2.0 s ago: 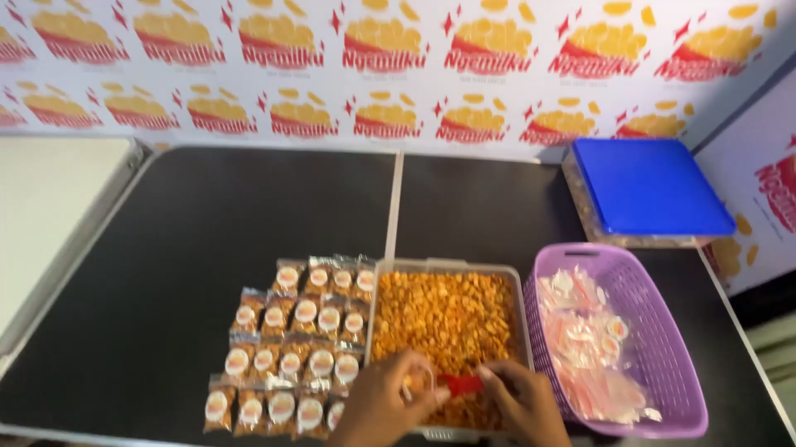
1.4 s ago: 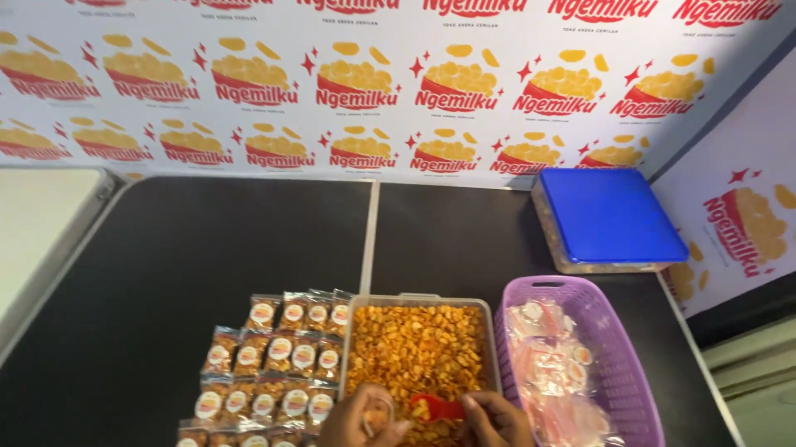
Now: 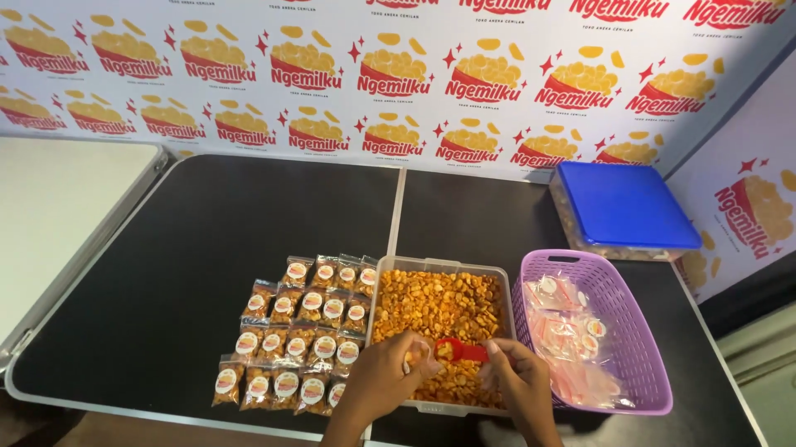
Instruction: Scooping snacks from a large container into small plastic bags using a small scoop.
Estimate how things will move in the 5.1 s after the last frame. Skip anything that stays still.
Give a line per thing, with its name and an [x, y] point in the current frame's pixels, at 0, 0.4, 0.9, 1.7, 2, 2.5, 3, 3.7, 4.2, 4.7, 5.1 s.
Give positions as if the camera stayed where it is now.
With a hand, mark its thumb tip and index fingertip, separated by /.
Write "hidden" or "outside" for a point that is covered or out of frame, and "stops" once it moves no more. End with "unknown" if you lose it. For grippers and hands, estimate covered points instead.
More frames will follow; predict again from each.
right hand: [490, 347]/[480, 347] [495, 350]/[484, 348] [499, 345]/[489, 344] [493, 347]/[485, 348] [492, 346]/[483, 349] [495, 350]/[488, 353] [496, 353]/[486, 351] [495, 353]/[486, 354] [509, 354]/[498, 351] [480, 367]/[479, 356] [466, 375]/[468, 364]

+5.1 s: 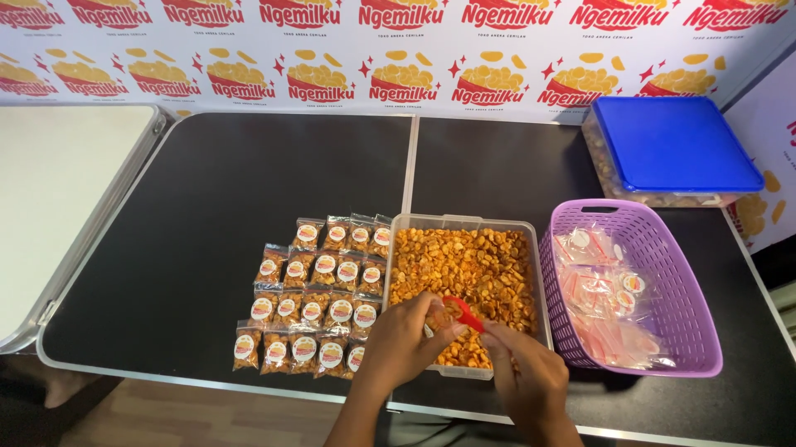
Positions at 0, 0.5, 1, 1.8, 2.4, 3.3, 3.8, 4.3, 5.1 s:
small red plastic scoop: [466, 315] [446, 322] [457, 328] [442, 330] [447, 325] [492, 301] [454, 321] [453, 338] [461, 338]
small clear plastic snack bag: [438, 319] [428, 328] [432, 329] [431, 337] [432, 331] [427, 323] [426, 320] stops
left hand: [460, 325]/[440, 317] [457, 339]/[450, 319] [456, 337]/[447, 319] [460, 343]/[447, 333] [455, 342]/[447, 325] [460, 330]/[446, 316] [455, 324]/[444, 313] [451, 326]/[441, 312] [449, 327]/[438, 312]
right hand: [488, 338]/[490, 327] [475, 350]/[468, 343] [483, 346]/[476, 331] [463, 348]/[451, 337] [474, 347]/[459, 336] [522, 318]/[518, 307] [465, 325]/[461, 318] [463, 327]/[454, 332] [472, 322]/[468, 336]

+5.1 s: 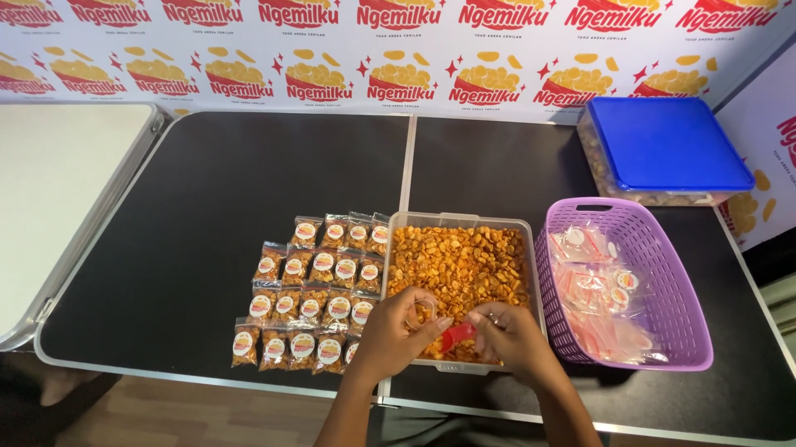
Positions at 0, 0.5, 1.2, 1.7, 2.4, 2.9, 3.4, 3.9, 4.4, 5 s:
small red plastic scoop: [459, 334] [488, 302] [451, 310] [435, 309] [436, 315] [442, 313] [467, 316] [451, 334] stops
right hand: [469, 318]/[465, 332] [519, 293]/[510, 297] [477, 325]/[474, 311] [467, 333]/[452, 323] [468, 333]/[455, 323] [479, 331]/[465, 320] [489, 316]/[479, 313] [461, 318]/[458, 332] stops

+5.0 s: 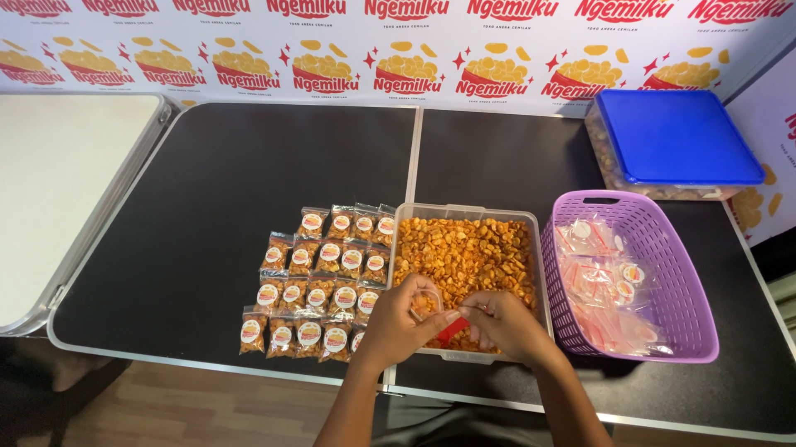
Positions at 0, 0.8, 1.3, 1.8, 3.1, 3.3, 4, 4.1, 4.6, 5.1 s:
small red plastic scoop: [454, 328] [479, 299] [465, 293] [440, 298] [476, 294] [475, 295] [456, 317] [450, 323] [447, 327] [445, 328]
right hand: [461, 311]/[459, 325] [510, 284]/[500, 301] [498, 294]/[491, 287] [470, 323]/[458, 312] [495, 298]/[491, 288] [489, 298]/[485, 290] [469, 303]/[464, 304] [465, 303]/[458, 307] [462, 308]/[455, 312] [457, 308]/[449, 313]

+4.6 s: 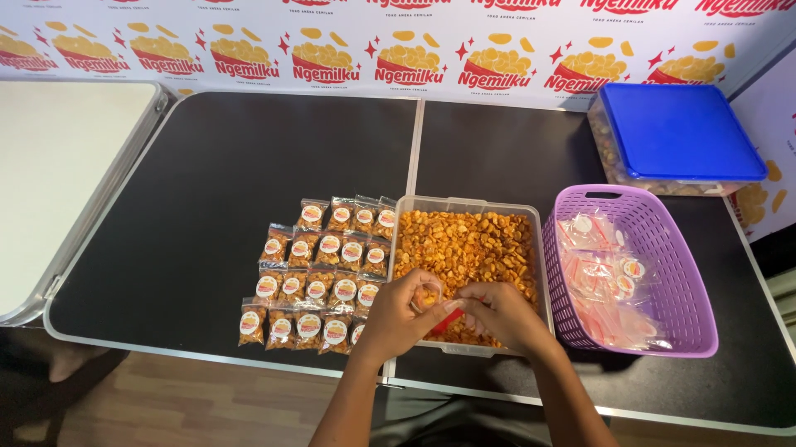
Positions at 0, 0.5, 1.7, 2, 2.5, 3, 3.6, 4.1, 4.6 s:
small red plastic scoop: [448, 320] [446, 321] [494, 281] [477, 282] [446, 289] [443, 297] [446, 292] [452, 285] [473, 289]
right hand: [463, 301]/[456, 306] [457, 301]/[450, 306] [524, 261]/[516, 266] [508, 275]/[501, 272] [474, 309]/[466, 298] [478, 315]/[463, 305] [481, 310]/[466, 297] [480, 307]/[477, 290] [495, 292]/[490, 281]

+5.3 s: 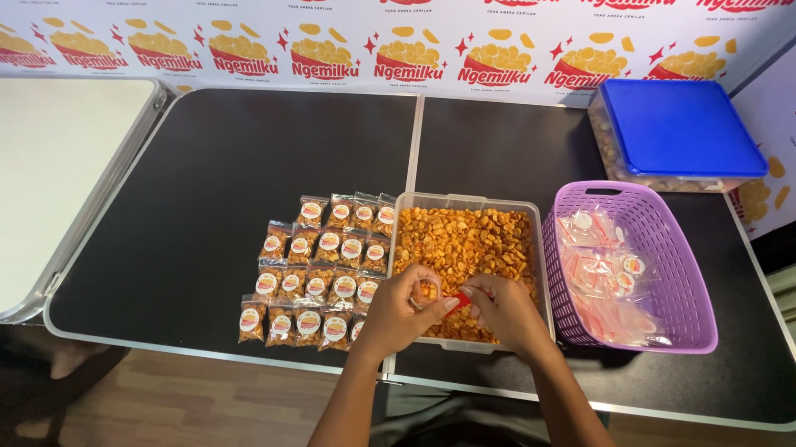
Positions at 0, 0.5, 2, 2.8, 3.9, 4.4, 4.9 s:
small red plastic scoop: [458, 303] [458, 305] [453, 282] [443, 297] [476, 278] stops
right hand: [470, 290]/[463, 292] [470, 290]/[463, 292] [480, 303]/[476, 287] [475, 314]/[464, 304] [510, 266]/[501, 266] [500, 291]/[491, 283] [499, 294]/[491, 284]

